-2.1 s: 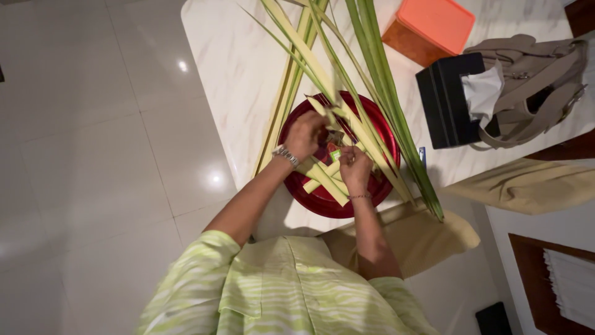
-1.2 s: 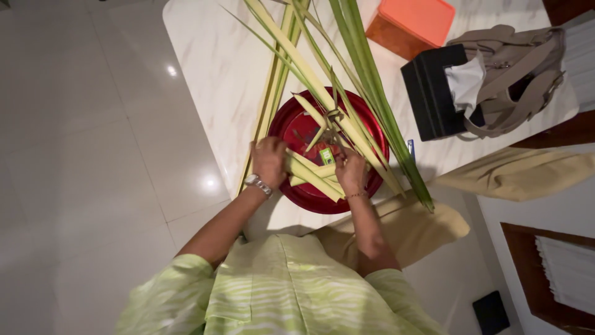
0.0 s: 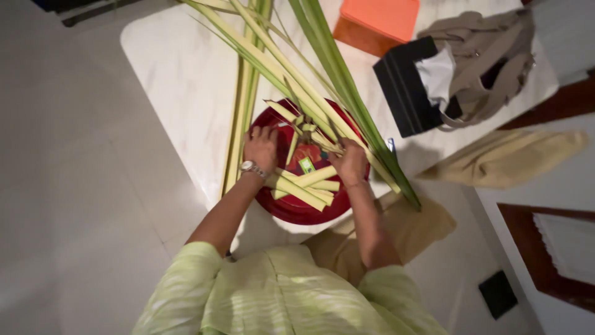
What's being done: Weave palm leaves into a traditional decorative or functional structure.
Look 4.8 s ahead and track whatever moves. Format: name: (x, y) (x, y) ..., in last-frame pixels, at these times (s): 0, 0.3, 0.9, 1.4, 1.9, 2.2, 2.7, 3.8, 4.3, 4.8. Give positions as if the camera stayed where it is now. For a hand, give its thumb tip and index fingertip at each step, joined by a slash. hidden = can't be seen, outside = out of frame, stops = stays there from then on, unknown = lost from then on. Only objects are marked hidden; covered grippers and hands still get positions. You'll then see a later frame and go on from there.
small knife: (336, 134) (346, 136) (341, 135) (336, 134) (337, 147) (364, 164) (382, 176) (362, 157) (276, 168) (322, 159)
small green box: (306, 165) (306, 165) (313, 160) (317, 155) (323, 167) (349, 184) (373, 186) hidden (362, 204) (362, 204)
long pale yellow palm leaf: hidden hidden hidden hidden hidden hidden hidden (231, 125) (237, 126) (264, 105)
yellow-green palm leaf bundle: (243, 102) (243, 102) (243, 102) (243, 102) (243, 102) (243, 102) (243, 102) (235, 121) (240, 131) (241, 117)
left hand: (270, 151)/(273, 128) (287, 132)/(288, 124) (303, 160)/(304, 150) (303, 161)/(301, 158) (314, 170)/(319, 169) (338, 187)/(341, 188) (354, 193)/(359, 192) (222, 182)/(215, 168) (247, 166)/(241, 155) (246, 186)/(241, 165)
right hand: (331, 152)/(339, 139) (340, 149)/(341, 148) (308, 164)/(318, 151) (316, 150)/(325, 153) (317, 162)/(323, 158) (344, 179)/(350, 173) (367, 184)/(375, 175) (364, 169)/(368, 168) (260, 192)/(263, 186) (301, 181)/(297, 173)

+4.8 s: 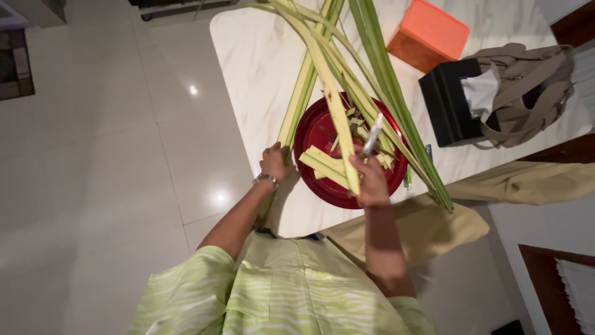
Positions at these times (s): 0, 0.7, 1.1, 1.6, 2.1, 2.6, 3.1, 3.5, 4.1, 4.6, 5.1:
small knife: (371, 139) (429, 154) (388, 164) (404, 143) (376, 140) (345, 153) (339, 157) (339, 157) (333, 159) (332, 157) (333, 170)
long pale yellow palm leaf: (327, 84) (457, 81) (328, 81) (290, 102) (315, 152) (318, 158) (315, 161) (316, 162) (314, 157) (314, 158) (303, 175)
yellow-green palm leaf bundle: (297, 104) (302, 95) (289, 115) stops
left hand: (289, 167)/(288, 148) (306, 127)/(298, 111) (321, 39)/(327, 21) (276, 93)/(268, 90) (302, 154)/(307, 169) (319, 149)/(314, 153) (325, 157)/(323, 155) (327, 155)/(326, 156) (324, 151)/(325, 157) (320, 151)/(325, 160) (325, 163)/(319, 175)
right hand: (349, 156)/(345, 151) (401, 168)/(408, 158) (373, 187)/(367, 176) (384, 140)/(381, 140) (350, 144)/(350, 154) (357, 157)/(340, 161) (347, 170)/(335, 165) (346, 169)/(335, 165) (340, 175)/(336, 158) (339, 178)/(342, 157) (340, 178)/(364, 152)

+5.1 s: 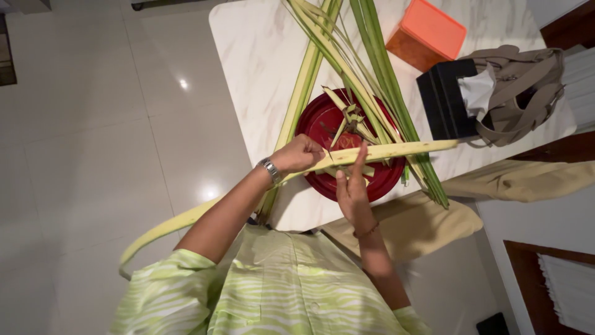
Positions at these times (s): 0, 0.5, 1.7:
small knife: (334, 162) hidden (335, 128)
long pale yellow palm leaf: (302, 167) (250, 178) (281, 96)
left hand: (323, 157)/(318, 169) (314, 158)/(310, 160) (321, 184)/(318, 183)
right hand: (340, 171)/(366, 144) (328, 163)/(328, 153) (322, 148)/(318, 143)

